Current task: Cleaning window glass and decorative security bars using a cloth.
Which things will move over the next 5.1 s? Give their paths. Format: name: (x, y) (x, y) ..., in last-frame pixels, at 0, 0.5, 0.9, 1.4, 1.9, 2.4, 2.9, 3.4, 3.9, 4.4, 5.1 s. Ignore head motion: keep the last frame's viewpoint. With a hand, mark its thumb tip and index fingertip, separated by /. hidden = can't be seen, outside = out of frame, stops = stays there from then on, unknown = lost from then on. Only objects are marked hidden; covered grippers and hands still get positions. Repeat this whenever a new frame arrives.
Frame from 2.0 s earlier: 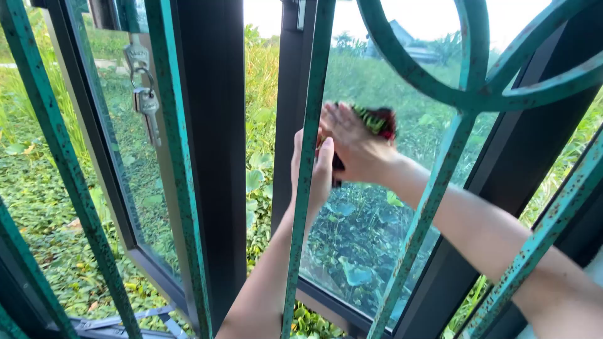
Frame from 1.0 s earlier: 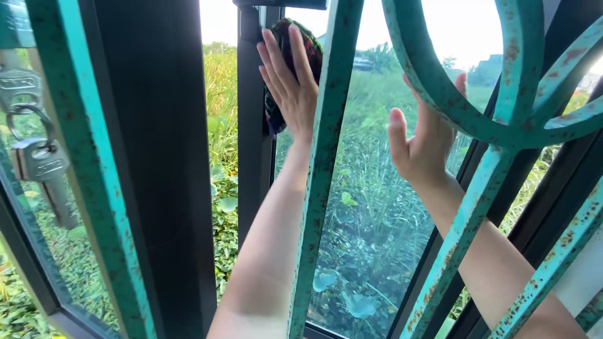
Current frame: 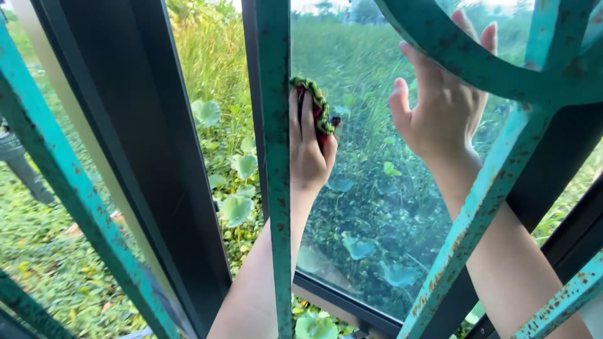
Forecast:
red, green and black patterned cloth: (311, 108) (312, 59) (312, 151) (301, 140) (291, 51) outside outside outside (228, 9) outside (311, 2)
left hand: (329, 130)/(307, 95) (334, 80)/(312, 40) (334, 165)/(314, 135) (327, 149)/(299, 125) (304, 49)/(261, 26) outside outside outside outside outside outside
right hand: (403, 82)/(409, 52) (406, 99)/(407, 64) (405, 92)/(405, 71) (415, 89)/(411, 60) (410, 89)/(412, 73) (407, 97)/(406, 73) (402, 103)/(405, 91) (399, 100)/(403, 91) (401, 111)/(401, 96) (407, 113)/(406, 100) (408, 105)/(411, 99)

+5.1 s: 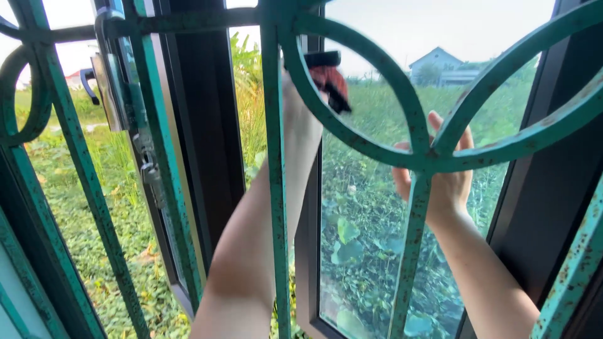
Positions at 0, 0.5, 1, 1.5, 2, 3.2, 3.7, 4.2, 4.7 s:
red, green and black patterned cloth: (326, 85) (334, 76) (384, 108) (299, 70) hidden (356, 54) (340, 162) (317, 119) (333, 143)
left hand: (289, 63)/(313, 69) (298, 63)/(312, 59) (363, 72)/(371, 76) (283, 66)/(291, 70) (302, 86)/(292, 82) (372, 53)/(348, 20) (362, 171)/(336, 141) (326, 110)/(295, 98) (339, 139)/(307, 122)

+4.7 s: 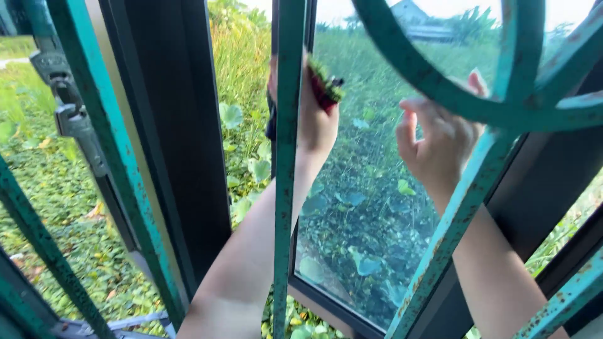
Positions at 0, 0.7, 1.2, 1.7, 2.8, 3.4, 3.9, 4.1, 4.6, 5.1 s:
red, green and black patterned cloth: (318, 87) (330, 100) (306, 64) outside (359, 104) (367, 122) (459, 37) (421, 142) (492, 22) (410, 207)
left hand: (324, 84)/(289, 53) (278, 82)/(287, 64) (266, 95)/(247, 74) (283, 96)/(266, 69) (333, 116)/(314, 77) (364, 151)/(330, 88) (370, 165)/(340, 91) (372, 162)/(344, 90) (373, 167)/(346, 93) (378, 164)/(350, 91)
right hand: (408, 114)/(405, 111) (323, 147)/(313, 113) (323, 95)/(309, 57) (372, 17)/outside (380, 144)/(367, 118) (377, 157)/(361, 128) (449, 86)/(452, 41) (431, 171)/(425, 138) (475, 76)/(488, 24) (418, 241)/(405, 212)

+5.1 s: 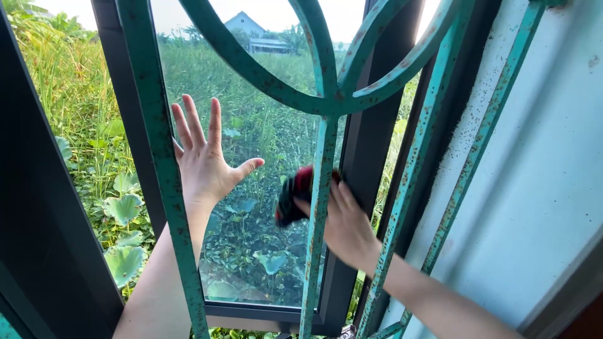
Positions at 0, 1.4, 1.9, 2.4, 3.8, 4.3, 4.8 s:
red, green and black patterned cloth: (301, 195) (169, 71) (161, 31) (166, 245) (246, 228) (305, 132) (290, 242)
left hand: (263, 165)/(215, 100) (194, 131)/(127, 100) (94, 146)/(79, 127) (146, 242)/(146, 227) (226, 247)/(192, 222) (239, 251)/(217, 223) (247, 251)/(229, 225)
right hand: (316, 222)/(298, 201) (163, 101)/(145, 79) (173, 62)/(143, 25) (176, 215)/(148, 192) (270, 240)/(250, 232) (310, 139)/(305, 115) (310, 262)/(292, 250)

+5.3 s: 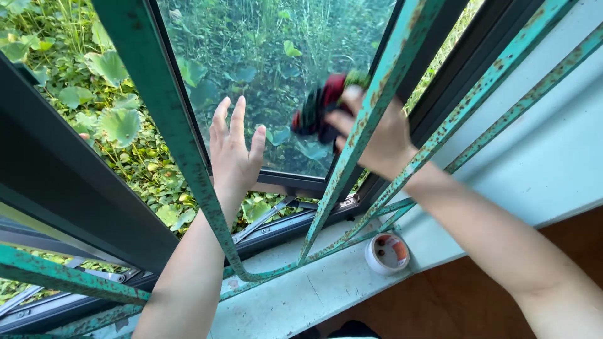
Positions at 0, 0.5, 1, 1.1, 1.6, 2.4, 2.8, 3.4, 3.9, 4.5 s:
red, green and black patterned cloth: (327, 105) (317, 30) (254, 128) (233, 70) (217, 127) (202, 56) outside outside (155, 68) (189, 75)
left hand: (262, 130)/(241, 100) (257, 126)/(235, 98) (200, 116)/(196, 105) (196, 111)/(203, 118) (174, 109)/(146, 104) (217, 42)/(167, 21) outside (172, 2)/outside (176, 67)/(121, 60) (203, 96)/(194, 68)
right hand: (342, 138)/(334, 122) (339, 71)/(319, 50) (281, 132)/(252, 131) (262, 88)/(227, 80) (228, 122)/(199, 110) (240, 118)/(214, 71) (269, 90)/(259, 40) (265, 106)/(244, 70) (264, 109)/(243, 78) (265, 113)/(242, 84)

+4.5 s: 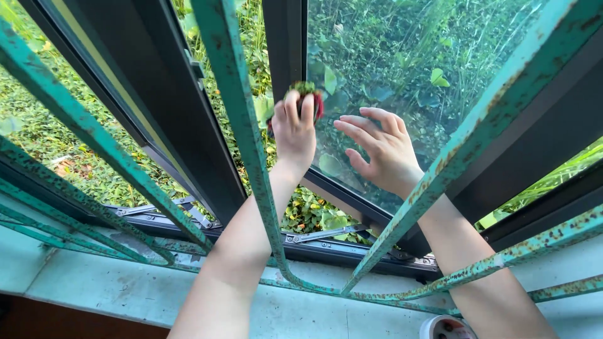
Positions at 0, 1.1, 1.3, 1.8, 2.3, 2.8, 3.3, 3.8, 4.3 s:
red, green and black patterned cloth: (303, 102) (236, 277) (247, 286) (272, 252) (326, 186) (318, 179) (299, 168) stops
left hand: (308, 120)/(309, 97) (253, 282)/(219, 285) (261, 304)/(235, 310) (277, 251)/(264, 234) (337, 202)/(345, 187) (315, 194)/(322, 177) (302, 184)/(303, 163) (301, 179)/(296, 156) (301, 179)/(295, 160)
right hand: (349, 152)/(338, 123) (493, 308)/(507, 306) (385, 291)/(396, 281) (334, 264)/(345, 226) (345, 251)/(350, 232) (342, 243)/(345, 235) stops

